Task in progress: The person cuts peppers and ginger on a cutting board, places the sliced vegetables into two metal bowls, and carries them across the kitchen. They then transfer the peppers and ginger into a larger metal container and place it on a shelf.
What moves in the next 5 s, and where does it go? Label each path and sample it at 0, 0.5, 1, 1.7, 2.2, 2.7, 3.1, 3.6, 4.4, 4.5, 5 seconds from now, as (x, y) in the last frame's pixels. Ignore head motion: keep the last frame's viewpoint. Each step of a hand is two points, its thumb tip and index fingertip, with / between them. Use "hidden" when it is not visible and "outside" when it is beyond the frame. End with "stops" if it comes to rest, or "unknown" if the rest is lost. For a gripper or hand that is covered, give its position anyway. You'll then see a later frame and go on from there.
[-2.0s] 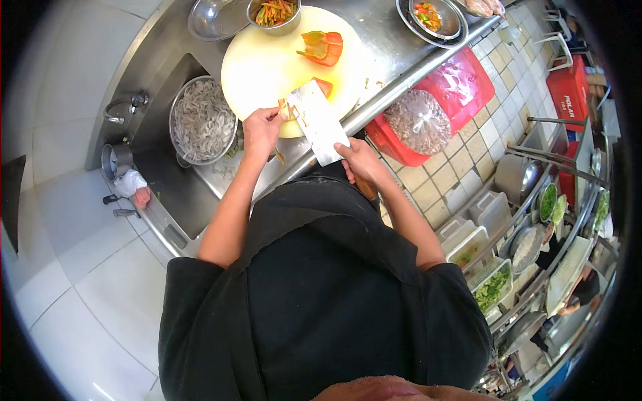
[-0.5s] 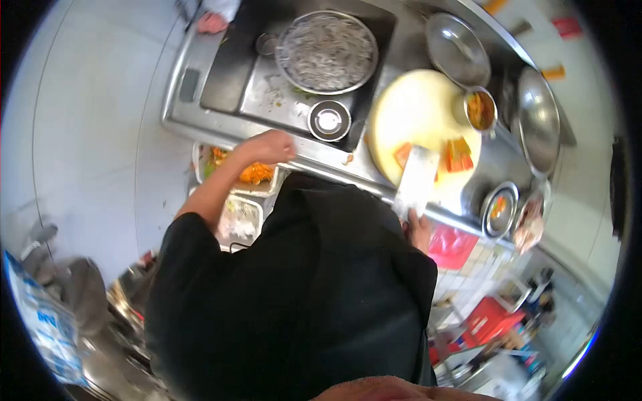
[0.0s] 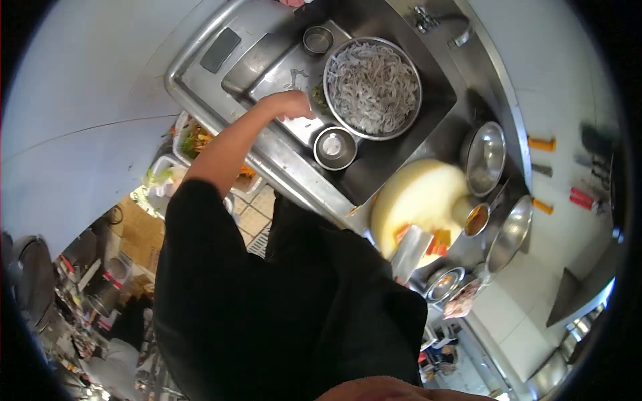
cleaver with wooden handle: (409, 255) (411, 256) (412, 255) (402, 258) (411, 285) (402, 280) (404, 281) (414, 277) (438, 244) (443, 250) (440, 252)
orange-green bell pepper piece: (439, 243) (439, 243) (439, 243) (439, 243) (439, 243) (439, 243) (439, 246) (440, 252) (421, 246) (420, 245) (409, 246)
red bell pepper piece: (402, 234) (402, 234) (402, 234) (402, 234) (402, 234) (416, 245) (419, 256) (419, 256) (423, 250) (422, 249) hidden
left hand: (314, 120)/(297, 120) (297, 84)/(291, 78) (299, 88)/(298, 87) (389, 100)/(386, 88) (412, 202)/(423, 189) (427, 247)/(436, 226) (426, 251)/(447, 233) (430, 257)/(438, 249) (405, 249)/(422, 240) (404, 247)/(422, 239) (398, 247)/(415, 235)
right hand: (392, 279)/(388, 279) (402, 268)/(398, 273) (401, 269)/(395, 275) (396, 282)/(390, 284) (398, 301)/(390, 302) (390, 299)/(383, 299) (393, 301)/(386, 301) (402, 298)/(397, 298) (416, 267)/(424, 263) (428, 267)/(433, 263) (416, 251)/(423, 246)

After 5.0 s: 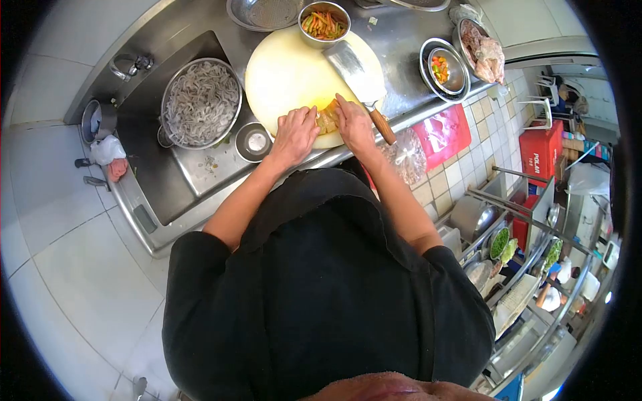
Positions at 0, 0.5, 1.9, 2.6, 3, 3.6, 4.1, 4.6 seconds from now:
cleaver with wooden handle: (355, 77) (355, 77) (370, 111) (369, 117) (359, 113) (356, 114) stops
orange-green bell pepper piece: (327, 118) (330, 113) (339, 113) (341, 114) (337, 112) stops
left hand: (319, 133)/(313, 108) (323, 129)/(327, 104) (336, 126)/(344, 113) (335, 126)/(342, 112) (337, 126)/(343, 112) stops
right hand: (339, 110)/(339, 98) (338, 108)/(337, 100) (395, 152)/(392, 144) (403, 140)/(402, 150) (395, 137)/(391, 141) (391, 139)/(388, 143) (393, 144)/(390, 148) (386, 142)/(383, 147)

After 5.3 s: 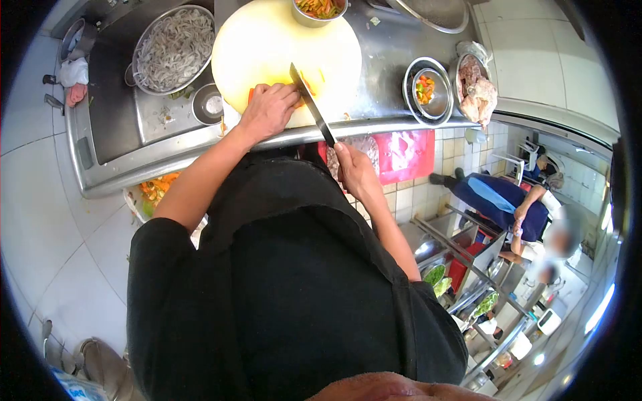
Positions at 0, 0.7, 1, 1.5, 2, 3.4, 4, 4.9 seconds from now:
cleaver with wooden handle: (313, 105) (311, 101) (307, 104) (305, 101) (302, 105) (300, 104) (292, 107) (289, 103)
orange-green bell pepper piece: (294, 98) (294, 98) (292, 97) (291, 97) (288, 98) (283, 100) (279, 98) (273, 97)
left hand: (294, 108)/(298, 95) (291, 108)/(294, 97) (295, 107)/(297, 95) (293, 108)/(294, 96) (288, 110)/(289, 99) (279, 111)/(284, 100) (278, 110)/(283, 99) (272, 109)/(276, 100)
right hand: (337, 143)/(333, 148) (333, 140)/(330, 148) (328, 142)/(324, 145) (326, 142)/(323, 144) (321, 145)/(318, 147) (318, 148)/(316, 152) (308, 148)/(307, 149) (303, 144)/(299, 156)

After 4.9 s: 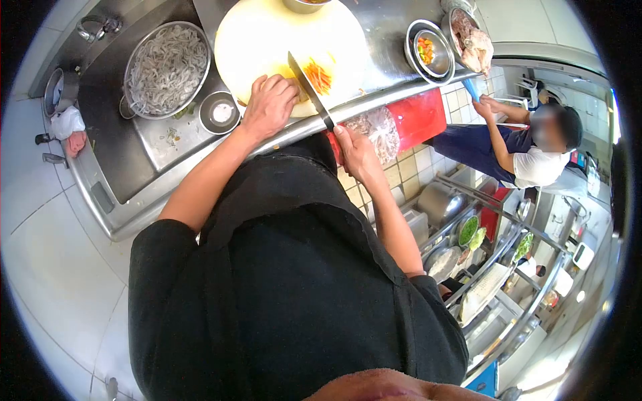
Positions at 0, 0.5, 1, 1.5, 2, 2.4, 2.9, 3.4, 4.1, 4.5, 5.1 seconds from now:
cleaver with wooden handle: (311, 90) (308, 93) (304, 92) (304, 94) (301, 92) (302, 93) (309, 89) (306, 94) (300, 92) stops
left hand: (295, 100)/(297, 90) (295, 100)/(298, 88) (295, 101)/(297, 89) (289, 102)/(290, 93) (287, 103)/(290, 93) (285, 107)/(287, 94) (291, 97)/(291, 89) (291, 96)/(295, 87) (290, 97)/(290, 88) (289, 96)/(291, 88) (282, 101)/(282, 93)
right hand: (338, 126)/(333, 140) (335, 132)/(331, 144) (328, 133)/(326, 138) (327, 134)/(325, 137) (325, 135)/(322, 139) (327, 131)/(321, 147) (331, 127)/(326, 144) (328, 137)/(324, 138) (324, 132)/(322, 134) (323, 130)/(320, 134) (325, 131)/(321, 139)

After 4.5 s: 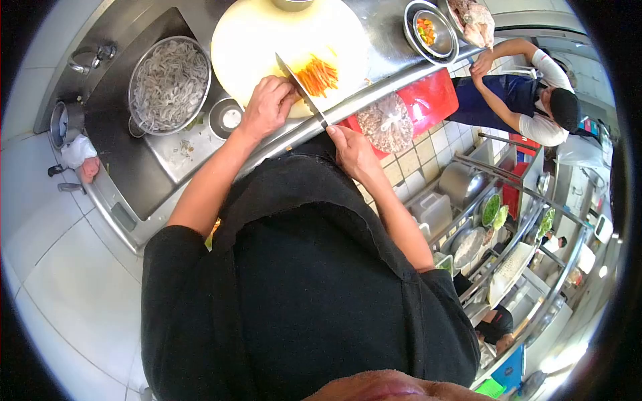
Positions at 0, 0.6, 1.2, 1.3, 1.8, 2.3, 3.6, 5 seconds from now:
cleaver with wooden handle: (301, 89) (305, 91) (304, 94) (302, 96) (301, 93) (295, 93) (300, 100) (292, 99)
left hand: (294, 97)/(294, 89) (287, 103)/(286, 95) (288, 100)/(288, 92) (288, 100)/(289, 93) (286, 100)/(289, 90) (286, 101)/(288, 92) (285, 101)/(285, 95) (283, 103)/(282, 100)

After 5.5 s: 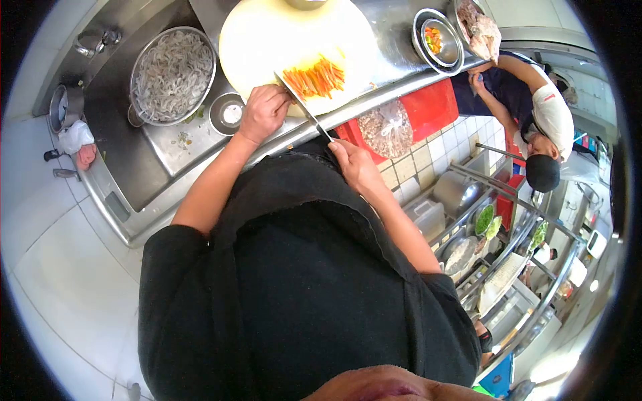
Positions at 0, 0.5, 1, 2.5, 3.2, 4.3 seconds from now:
cleaver with wooden handle: (303, 106) (328, 94) (344, 104) (359, 89) (373, 0) (377, 66)
bunch of sliced pepper strips: (316, 79) (322, 78) (329, 78) (307, 63) outside outside
left hand: (288, 103)/(288, 98) (286, 99)/(286, 91) (316, 97)/(312, 94) (329, 73)/(295, 59) outside (307, 44)/(302, 44)
right hand: (334, 144)/(330, 143) (357, 141)/(364, 129) (359, 141)/(369, 122) (389, 103)/(393, 114) (398, 30)/(400, 47) (405, 96)/(401, 105)

